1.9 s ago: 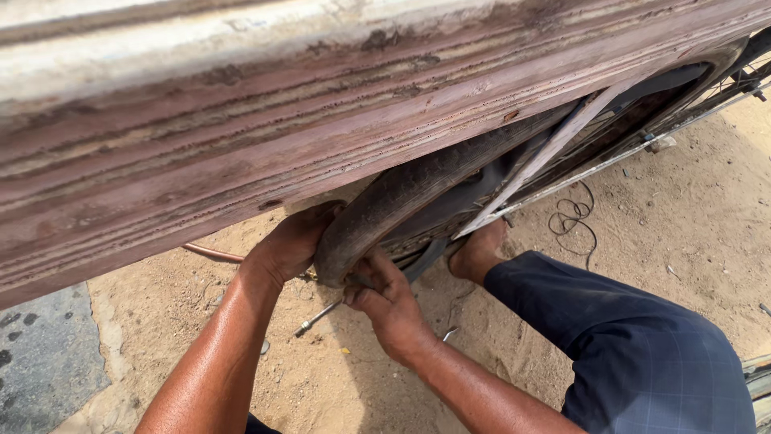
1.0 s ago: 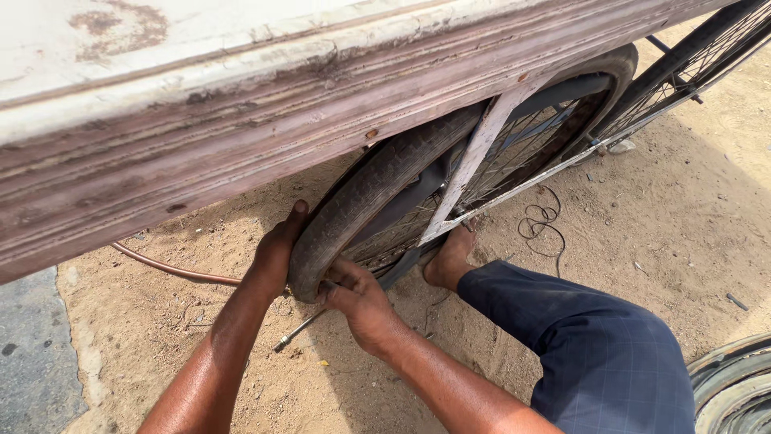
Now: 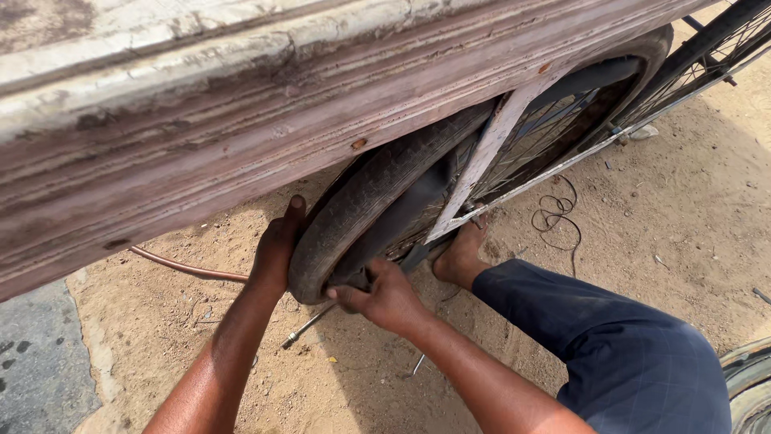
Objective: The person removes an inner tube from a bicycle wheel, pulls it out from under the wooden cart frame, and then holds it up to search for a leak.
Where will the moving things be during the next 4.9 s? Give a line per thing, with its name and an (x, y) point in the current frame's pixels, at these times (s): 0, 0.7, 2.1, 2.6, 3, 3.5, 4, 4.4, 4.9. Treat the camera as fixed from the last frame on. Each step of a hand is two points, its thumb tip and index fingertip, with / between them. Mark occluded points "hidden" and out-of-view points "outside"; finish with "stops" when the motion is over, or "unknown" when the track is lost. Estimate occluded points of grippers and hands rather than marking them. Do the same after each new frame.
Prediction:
black rubber inner tube: (392, 229) (400, 256) (410, 309) (407, 310) (404, 311) (402, 314) (408, 318) (406, 323) (395, 320)
rectangular rubber valve patch: hidden hidden (434, 391) (431, 387) (430, 380) (430, 391) (428, 395) (417, 386) (402, 378)
left hand: (296, 200)/(313, 242) (428, 286)/(412, 285) (432, 369)/(419, 365) (426, 365)/(417, 362) (429, 370)/(416, 371) (429, 393)/(418, 396) (428, 402)/(420, 408) (415, 391)/(401, 395) (397, 369)/(386, 377)
right hand: (323, 303)/(335, 272) (404, 390)/(423, 333) (452, 413)/(436, 353) (455, 408)/(434, 353) (455, 383)/(437, 360) (444, 370)/(439, 379) (448, 395)/(441, 376) (455, 388)/(434, 373) (445, 383)/(418, 359)

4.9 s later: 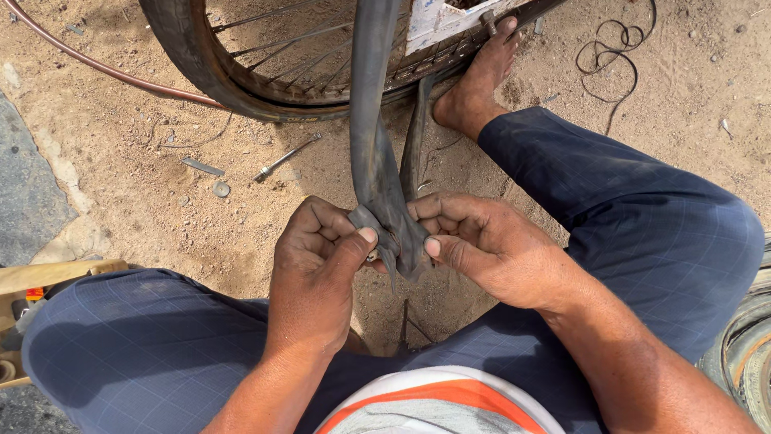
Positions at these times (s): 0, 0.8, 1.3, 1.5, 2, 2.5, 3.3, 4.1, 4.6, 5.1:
black rubber inner tube: (375, 169) (364, 165) (358, 159) (358, 157) (281, 145) (277, 116) (284, 97) (312, 122) (345, 162) (353, 155)
rectangular rubber valve patch: (376, 239) (368, 230) (370, 230) (373, 229) (289, 220) (258, 188) (247, 188) (315, 163) (344, 232) (364, 214)
left hand: (370, 228)/(354, 235) (355, 229)/(337, 225) (356, 226)/(337, 222) (360, 228)/(342, 223) (262, 217)/(241, 208) (235, 187)/(214, 187) (219, 184)/(201, 177) (382, 231)/(374, 204) (379, 277)/(376, 233) (403, 268)/(397, 233)
right hand: (429, 250)/(402, 220) (417, 263)/(430, 219) (422, 250)/(428, 233) (424, 248)/(431, 234) (389, 213)/(384, 178) (429, 179)/(433, 158) (416, 189)/(429, 134) (417, 196)/(414, 173) (406, 191)/(392, 188) (397, 217)/(389, 195)

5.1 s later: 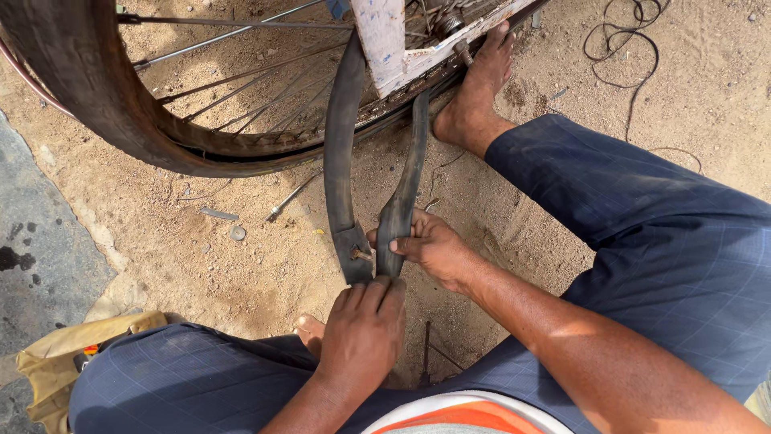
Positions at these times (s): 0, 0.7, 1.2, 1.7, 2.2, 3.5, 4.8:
black rubber inner tube: (340, 193) (332, 183) (300, 158) (270, 210) (265, 222) (282, 105) outside
rectangular rubber valve patch: (353, 253) (323, 291) (244, 301) (233, 332) (222, 339) (208, 283) (213, 201)
left hand: (397, 303)/(388, 269) (325, 225)/(356, 229) (253, 265)/(289, 249) (242, 336)/(272, 260) (201, 286)/(239, 258) (196, 221)/(233, 232) (199, 188)/(210, 194)
right hand: (392, 246)/(383, 225) (387, 163)/(382, 164) (332, 118)/(332, 123) (291, 175)/(298, 150) (272, 235)/(280, 208) outside outside

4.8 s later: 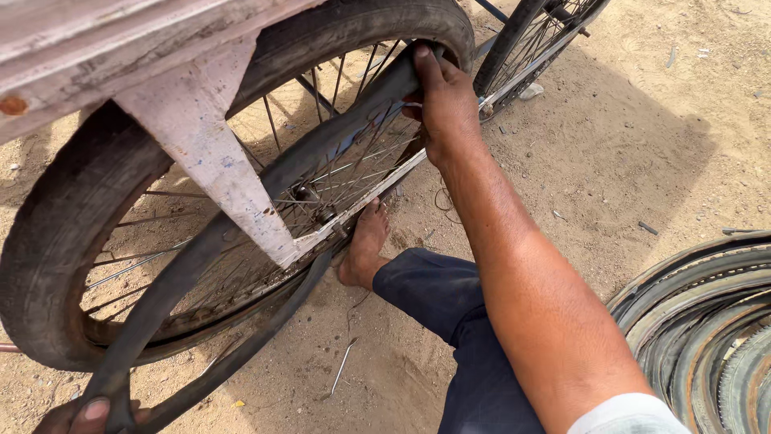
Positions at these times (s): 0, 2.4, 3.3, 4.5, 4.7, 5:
black rubber inner tube: (271, 187) (129, 284) outside outside outside outside
rectangular rubber valve patch: (117, 404) outside outside outside outside outside
left hand: (103, 391)/(113, 396) outside outside outside outside outside
right hand: (422, 61)/(407, 82) (360, 222)/(327, 228) (403, 401)/(383, 376) (519, 375)/(498, 335) (527, 350)/(527, 337) (591, 343)/(601, 338)

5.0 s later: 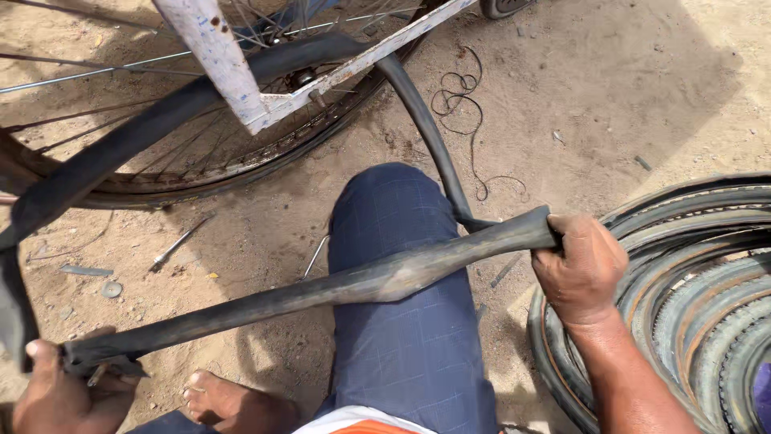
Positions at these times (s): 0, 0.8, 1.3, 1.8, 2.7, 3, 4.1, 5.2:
black rubber inner tube: (301, 295) (62, 391) (78, 347) (80, 348) (68, 377) (109, 359) (135, 357) (138, 346)
rectangular rubber valve patch: (106, 362) (146, 387) (186, 340) (162, 330) (98, 387) (192, 333) (268, 260) (190, 328)
left hand: (53, 339)/(117, 337) (86, 375)/(137, 318) (149, 324)/(179, 310) (140, 337)/(169, 317) (150, 353)/(175, 335) (163, 367)/(189, 345) (185, 372)/(194, 343) (176, 360)/(183, 340)
right hand: (545, 231)/(555, 224) (207, 380)/(243, 357) (225, 300)/(237, 323) (180, 277)/(201, 309) (143, 380)/(144, 361) (210, 318)/(230, 323) (284, 256)/(275, 230) (235, 347)/(240, 342)

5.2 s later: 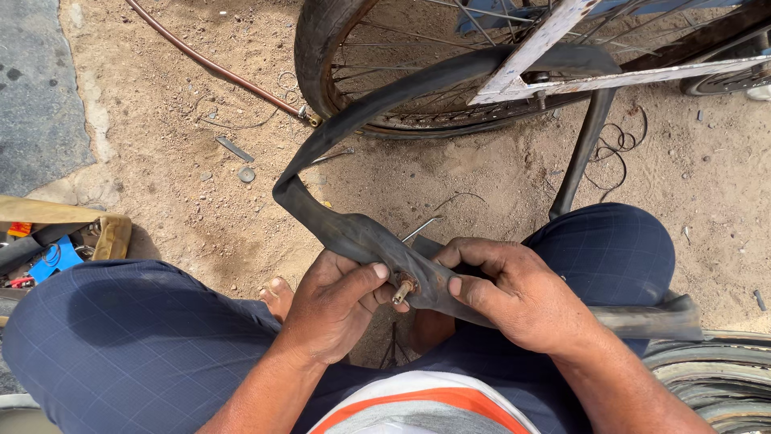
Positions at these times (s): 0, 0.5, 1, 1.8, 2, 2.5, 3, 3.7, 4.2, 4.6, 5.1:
black rubber inner tube: (355, 239) (351, 241) (355, 242) (346, 205) (360, 196) (389, 183) (407, 175) stops
rectangular rubber valve patch: (428, 248) (418, 255) (423, 233) outside (16, 380) (42, 324) (7, 288) stops
left hand: (382, 267)/(390, 253) (380, 270)/(389, 256) (368, 263)/(380, 255) outside (62, 358)/(69, 355) (76, 320)/(68, 320) (72, 311)/(56, 302) (86, 318)/(81, 315) (61, 309)/(56, 309) (58, 311)/(52, 308) (74, 312)/(66, 317)
right hand: (449, 283)/(434, 281) (445, 312)/(433, 282) (447, 254)/(433, 252) (405, 246)/(407, 217) (425, 230)/(425, 204) unknown

